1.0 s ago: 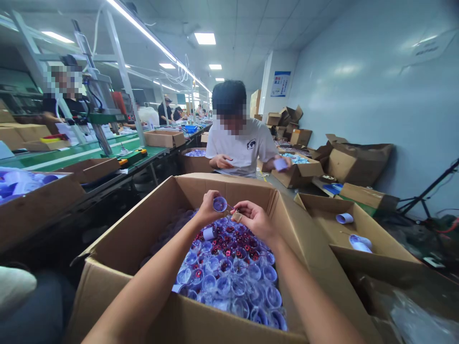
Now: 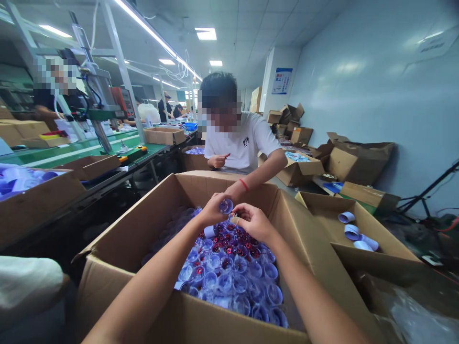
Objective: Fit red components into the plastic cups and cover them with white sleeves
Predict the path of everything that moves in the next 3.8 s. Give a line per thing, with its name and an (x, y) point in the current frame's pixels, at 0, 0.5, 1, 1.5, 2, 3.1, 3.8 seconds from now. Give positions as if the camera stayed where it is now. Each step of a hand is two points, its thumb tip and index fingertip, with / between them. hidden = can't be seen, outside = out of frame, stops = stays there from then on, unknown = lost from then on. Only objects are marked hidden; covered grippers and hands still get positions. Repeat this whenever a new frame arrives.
lavender plastic cup: (226, 205) (228, 208) (234, 209) (236, 211) (236, 212) (240, 217) (240, 218)
left hand: (227, 215)/(232, 202) (228, 218)/(234, 204) (234, 221)/(242, 205) (237, 221)/(242, 206) (236, 221)/(242, 207) (235, 229)/(245, 218) (237, 226)/(244, 215)
right hand: (232, 220)/(231, 214) (231, 222)/(228, 215) (237, 213)/(231, 209) (237, 214)/(232, 210) (239, 212)/(237, 211) (241, 224)/(236, 207) (233, 215)/(235, 206)

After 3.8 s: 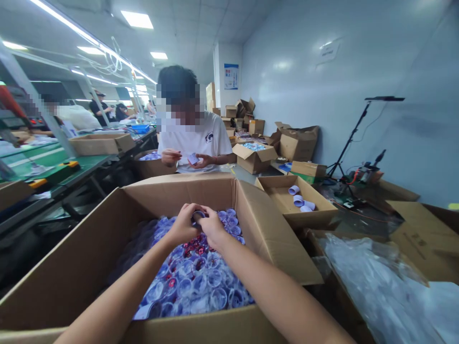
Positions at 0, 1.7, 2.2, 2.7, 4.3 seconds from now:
lavender plastic cup: (197, 219) (271, 189) (271, 189) (271, 189) hidden
right hand: (192, 217)/(194, 207) (212, 225)/(211, 224) (218, 249)/(214, 244) (199, 269)/(197, 267) unknown

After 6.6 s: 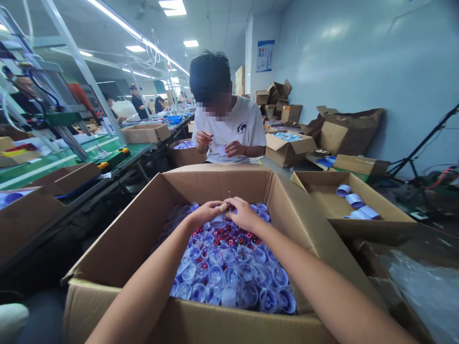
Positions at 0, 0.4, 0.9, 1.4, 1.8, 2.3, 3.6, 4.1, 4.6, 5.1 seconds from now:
lavender plastic cup: (219, 209) (221, 208) (216, 203) (215, 205) (217, 206) (219, 206) (224, 203) stops
small red component: (228, 204) (231, 199) (226, 199) (225, 206) (225, 210) (223, 213) (232, 201) (232, 200) (233, 199) (227, 202)
left hand: (229, 207)/(231, 210) (230, 213)/(228, 205) (222, 214)/(220, 199) (217, 216)/(221, 203) (218, 218)/(223, 202) (220, 218)/(225, 202) (223, 216)/(225, 199) (227, 213)/(224, 196) (228, 215)/(227, 199) (230, 215)/(227, 201)
right hand: (228, 214)/(221, 206) (230, 202)/(228, 199) (226, 201)/(226, 200) (223, 209)/(224, 208) (226, 215)/(222, 213) (225, 219)/(221, 217) (229, 206)/(230, 201) (234, 203)/(227, 200) (237, 202)/(228, 199) (233, 203)/(224, 203)

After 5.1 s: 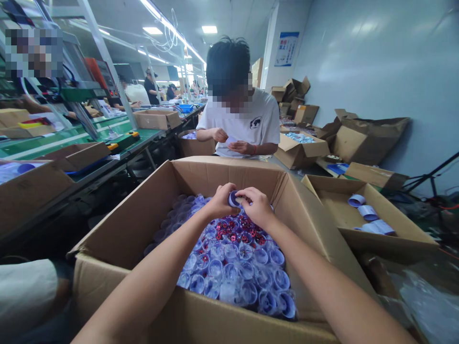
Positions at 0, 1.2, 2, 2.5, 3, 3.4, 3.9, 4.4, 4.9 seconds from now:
left hand: (238, 210)/(236, 196) (239, 207)/(238, 197) (241, 207)/(243, 198) (240, 211)/(248, 199) (235, 213)/(244, 200) (238, 214)/(246, 201) (240, 217)/(243, 200) (237, 216)/(244, 201) (247, 213)/(242, 190)

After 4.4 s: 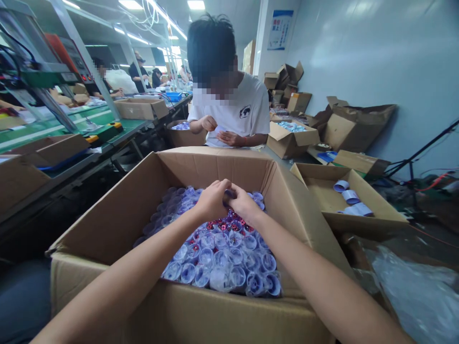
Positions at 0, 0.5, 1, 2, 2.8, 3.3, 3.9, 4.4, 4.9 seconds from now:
lavender plastic cup: (229, 197) (225, 189) (247, 177) (256, 188) (248, 182) (320, 174) (322, 202) stops
left hand: (224, 207)/(230, 192) (233, 202)/(228, 181) (230, 193)/(225, 200) (236, 206)/(227, 219) (230, 210)/(222, 218) (228, 214)/(218, 215) (212, 222)/(206, 221) (218, 223)/(216, 225) (227, 232)/(226, 231)
right hand: (215, 196)/(216, 189) (224, 183)/(225, 184) (247, 176)/(238, 176) (239, 184)/(235, 188) (237, 185)/(237, 186) (297, 164)/(290, 157) (232, 246)/(229, 236) (228, 250)/(227, 242) (226, 287)/(219, 273)

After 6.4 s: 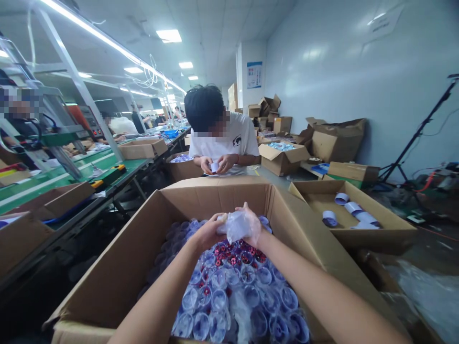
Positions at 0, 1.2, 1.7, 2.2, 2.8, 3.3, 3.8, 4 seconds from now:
translucent white sleeve: (237, 226) (229, 223) (220, 226) (218, 233) (211, 235) (218, 240) (224, 237) (216, 226)
translucent white sleeve: hidden hidden hidden (244, 298) (246, 220) (228, 231) (230, 220) (219, 221)
left hand: (229, 214)/(228, 215) (215, 213)/(214, 219) (211, 214)/(209, 217) (208, 225)/(212, 221) (211, 226)/(209, 227) (221, 224)/(220, 224) (233, 232)/(235, 219) (218, 226)/(221, 223)

